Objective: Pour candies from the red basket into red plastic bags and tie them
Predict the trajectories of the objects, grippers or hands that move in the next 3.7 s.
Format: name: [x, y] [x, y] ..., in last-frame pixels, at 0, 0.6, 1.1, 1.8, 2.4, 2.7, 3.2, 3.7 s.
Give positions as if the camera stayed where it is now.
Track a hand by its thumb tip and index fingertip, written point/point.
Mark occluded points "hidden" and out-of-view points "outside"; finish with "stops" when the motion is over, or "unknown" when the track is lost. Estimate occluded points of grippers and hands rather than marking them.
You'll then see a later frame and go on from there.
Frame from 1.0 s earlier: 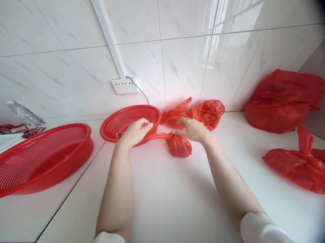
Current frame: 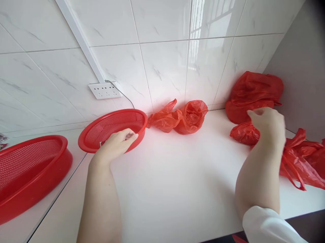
red plastic bag: [165, 120] [167, 126] [165, 156] [161, 143] [161, 135] [164, 131] [163, 147] [152, 158]
red plastic bag: hidden hidden hidden hidden [219, 93] [165, 119] stops
left hand: [139, 136]/[136, 140] [145, 137]/[143, 142] [158, 150]/[154, 147] [142, 134]/[147, 132] [144, 129]/[147, 128] [138, 128]/[141, 126] [152, 158]/[157, 161] [151, 166]/[157, 163]
right hand: [249, 112]/[249, 112] [175, 143]/[174, 144] [168, 147]/[163, 148] [174, 132]/[167, 128] [221, 101]/[224, 97] [186, 118]/[185, 108] [182, 143]/[169, 127] [171, 173]/[164, 174]

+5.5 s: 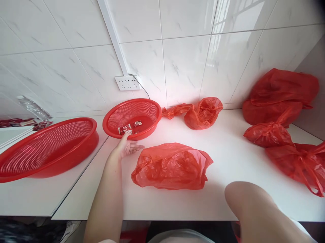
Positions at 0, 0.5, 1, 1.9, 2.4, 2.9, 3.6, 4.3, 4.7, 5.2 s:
small round red basket: [133, 119] [149, 111] [162, 114] [145, 107] [137, 81] [141, 97] [155, 99] [146, 106] [142, 104] [143, 104]
dark brown candy packet: hidden [152, 114] [171, 134] [170, 169] [172, 157] [173, 148] stops
red and gold candy packet: hidden hidden [152, 126] [152, 126] [152, 126] [152, 126] [161, 135] [167, 126] [173, 126] [174, 145]
left hand: [131, 133]/[137, 141] [147, 140]/[153, 142] [156, 143]/[160, 141] [143, 136]/[146, 132] [137, 133]/[139, 124] [151, 134]/[147, 124] [157, 139]/[158, 130] [150, 137]/[151, 133] stops

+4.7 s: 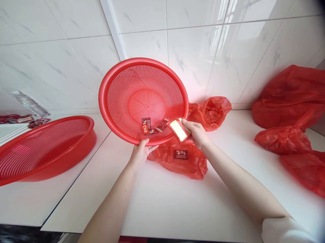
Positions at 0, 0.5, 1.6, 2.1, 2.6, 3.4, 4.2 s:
small round red basket: [144, 103] [144, 102] [154, 103] [146, 103] [153, 102] [158, 106] [169, 107]
red and gold candy packet: [180, 130] [181, 153] hidden hidden hidden hidden hidden
maroon and white candy packet: [163, 125] [163, 125] [174, 138] [178, 148] [175, 155] stops
small orange-red candy packet: [145, 128] [145, 128] [145, 128] [145, 128] [145, 128] [145, 128] [166, 140]
left hand: [150, 138]/[149, 131] [150, 138]/[150, 134] [155, 141]/[155, 137] [151, 138]/[151, 133] [157, 141]/[156, 133] [159, 142]/[160, 137] [163, 145]/[163, 136]
right hand: [181, 122]/[180, 127] [177, 147]/[182, 152] [176, 139]/[175, 142] [178, 144]/[175, 148] [176, 134]/[172, 133] [179, 141]/[172, 143] [168, 157]/[163, 137]

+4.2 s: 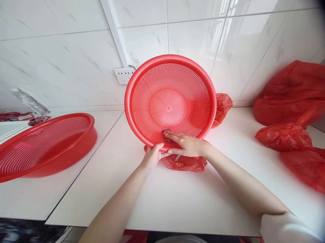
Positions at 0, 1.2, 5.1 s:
small round red basket: [170, 104] [153, 104] [125, 117]
small orange-red candy packet: [167, 137] [180, 164] hidden
left hand: [165, 142]/[164, 133] [156, 138]/[159, 135] [132, 140]/[138, 135]
right hand: [169, 153]/[164, 134] [181, 132]/[177, 135] [128, 184]/[118, 174]

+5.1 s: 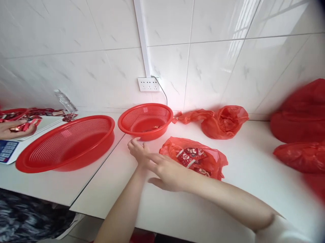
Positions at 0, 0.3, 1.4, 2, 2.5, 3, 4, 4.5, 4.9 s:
red plastic bag: [194, 159] [194, 159] [199, 167] [199, 160] [193, 149] [186, 157] [200, 140] [203, 151] [202, 148]
left hand: [151, 142]/[156, 139] [167, 146]/[164, 146] [216, 153]/[215, 141] [202, 123]/[208, 136] [190, 117]/[198, 128] [185, 118]/[189, 134] [167, 111]/[162, 125] [186, 135]/[183, 141] [187, 134]/[182, 136]
right hand: [149, 183]/[141, 172] [212, 169]/[211, 165] [213, 137]/[199, 136] [208, 127]/[205, 121] [212, 149]/[206, 145] [199, 129]/[192, 117] [261, 98]/[245, 120] [218, 120]/[223, 126] [202, 146]/[212, 142]

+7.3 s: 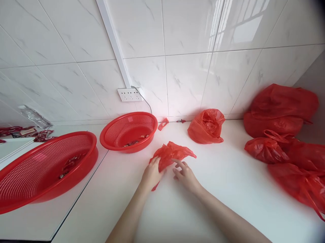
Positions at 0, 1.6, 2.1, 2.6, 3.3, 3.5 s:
red plastic bag: [170, 155] [169, 153] [172, 157] [171, 168] [170, 167] [168, 164]
left hand: [163, 166]/[161, 156] [170, 162]/[170, 161] unknown
right hand: [175, 169]/[172, 160] [196, 154]/[196, 147] [170, 172]/[169, 175] [178, 147]/[180, 147] [186, 177]/[175, 155] [184, 173]/[174, 153]

